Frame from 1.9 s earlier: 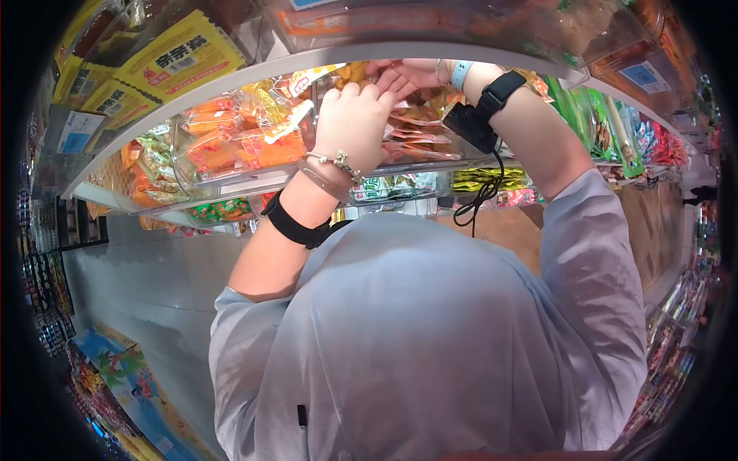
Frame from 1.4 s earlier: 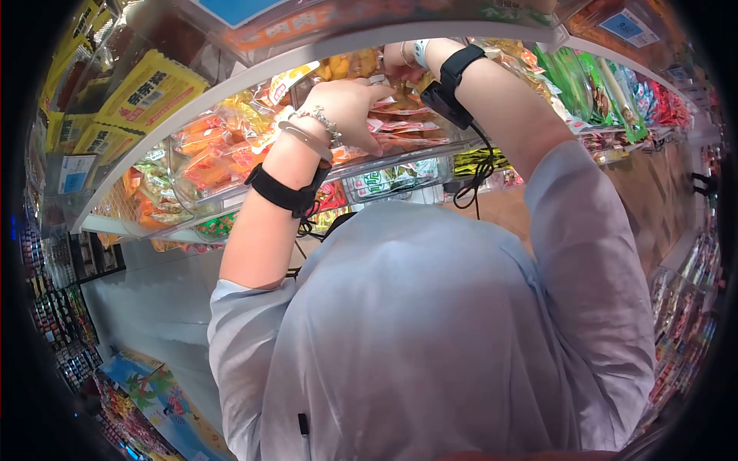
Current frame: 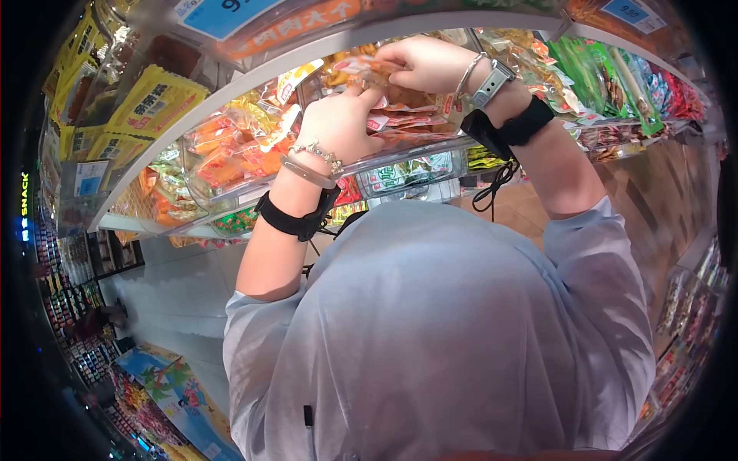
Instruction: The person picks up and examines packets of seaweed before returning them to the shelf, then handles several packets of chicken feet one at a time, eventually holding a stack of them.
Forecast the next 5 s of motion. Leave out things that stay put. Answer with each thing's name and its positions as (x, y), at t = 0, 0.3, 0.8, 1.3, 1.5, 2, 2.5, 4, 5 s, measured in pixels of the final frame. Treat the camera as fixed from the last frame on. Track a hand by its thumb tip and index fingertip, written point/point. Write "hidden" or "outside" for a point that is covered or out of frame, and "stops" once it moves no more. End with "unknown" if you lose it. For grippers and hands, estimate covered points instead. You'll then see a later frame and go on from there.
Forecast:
orange and clear chicken feet packet: (378, 76) (413, 70) (407, 65) (409, 82) (406, 94) (420, 86) stops
left hand: (380, 142)/(377, 101) (381, 139)/(379, 96) (383, 140)/(381, 91) (381, 140)/(380, 88) (389, 139)/(380, 87) (398, 139)/(397, 109) (393, 141)/(393, 111) (400, 145)/(397, 104) (395, 139)/(397, 104)
right hand: (394, 76)/(377, 68) (415, 57)/(411, 47) (416, 40)/(408, 8) (419, 62)/(412, 58) (415, 63)/(410, 60) (409, 68)/(410, 69) (380, 48)/(381, 47) (366, 72)/(359, 53) (426, 6)/(419, 3)

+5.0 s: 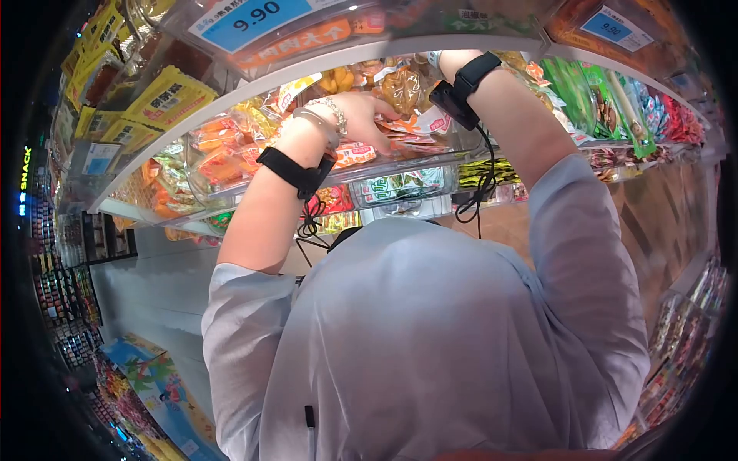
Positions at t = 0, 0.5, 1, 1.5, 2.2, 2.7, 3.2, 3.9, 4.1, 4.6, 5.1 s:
orange and clear chicken feet packet: hidden (424, 64) (416, 84) (361, 229) (316, 248) (338, 203) (341, 155) (344, 145) (347, 137) (365, 132) (362, 132)
left hand: (384, 151)/(390, 118) (386, 155)/(393, 119) (373, 142)/(371, 95) (340, 247)/(340, 234) (297, 238)/(292, 233) (313, 193)/(314, 185) (346, 121)/(344, 119) (362, 109)/(353, 116) (366, 101)/(356, 111) (388, 97)/(389, 100) (368, 106)/(372, 102)
right hand: (424, 26)/(418, 23) (442, 21)/(431, 16) (460, 83)/(456, 74) (385, 198)/(369, 197) (425, 109)/(396, 92) (447, 148)/(401, 115) (384, 88)/(386, 81) (408, 120)/(404, 114) (417, 124)/(411, 117) (379, 129)/(401, 131) (401, 95)/(396, 100)

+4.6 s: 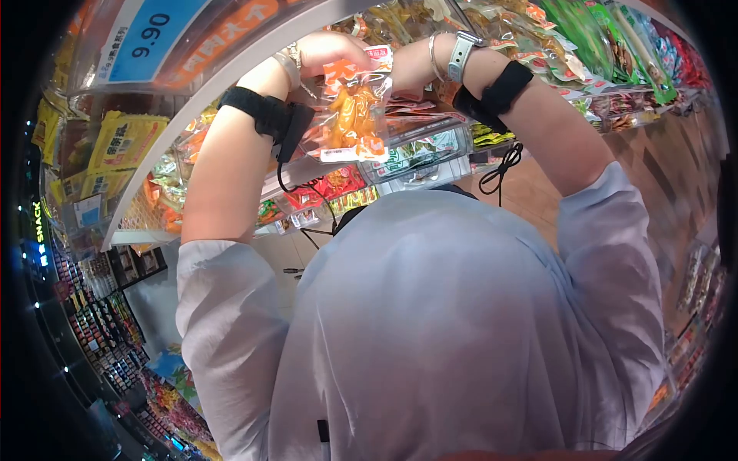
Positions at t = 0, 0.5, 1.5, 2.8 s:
orange and clear chicken feet packet: (354, 109) (352, 109) (324, 244) (332, 231)
left hand: (372, 66)/(375, 68) (351, 79)/(357, 75) (304, 245)/(303, 239) (318, 229)/(318, 223)
right hand: (370, 103)/(397, 100) (387, 60)/(384, 67) (326, 82)/(335, 95) (324, 97)/(331, 96)

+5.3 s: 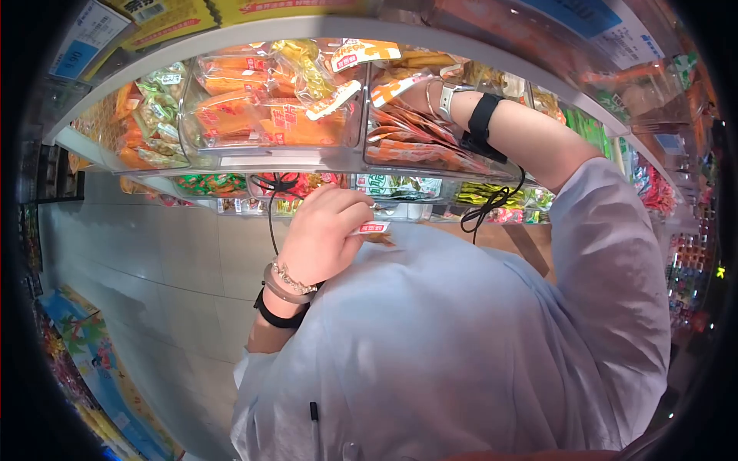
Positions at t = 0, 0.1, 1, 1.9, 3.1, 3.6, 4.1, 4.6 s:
orange and clear chicken feet packet: (375, 234) (373, 236) (357, 232) (351, 246) (376, 245) (358, 258) (365, 256) (376, 259)
orange and clear chicken feet packet: hidden hidden (424, 67) (411, 55) (428, 67) stops
left hand: (359, 229)/(362, 219) (359, 230)/(362, 220) (339, 208)/(330, 213) (331, 233)/(328, 231) (348, 234)/(365, 222) (331, 247)/(345, 236) (337, 248)/(354, 236) (350, 248)/(366, 238)

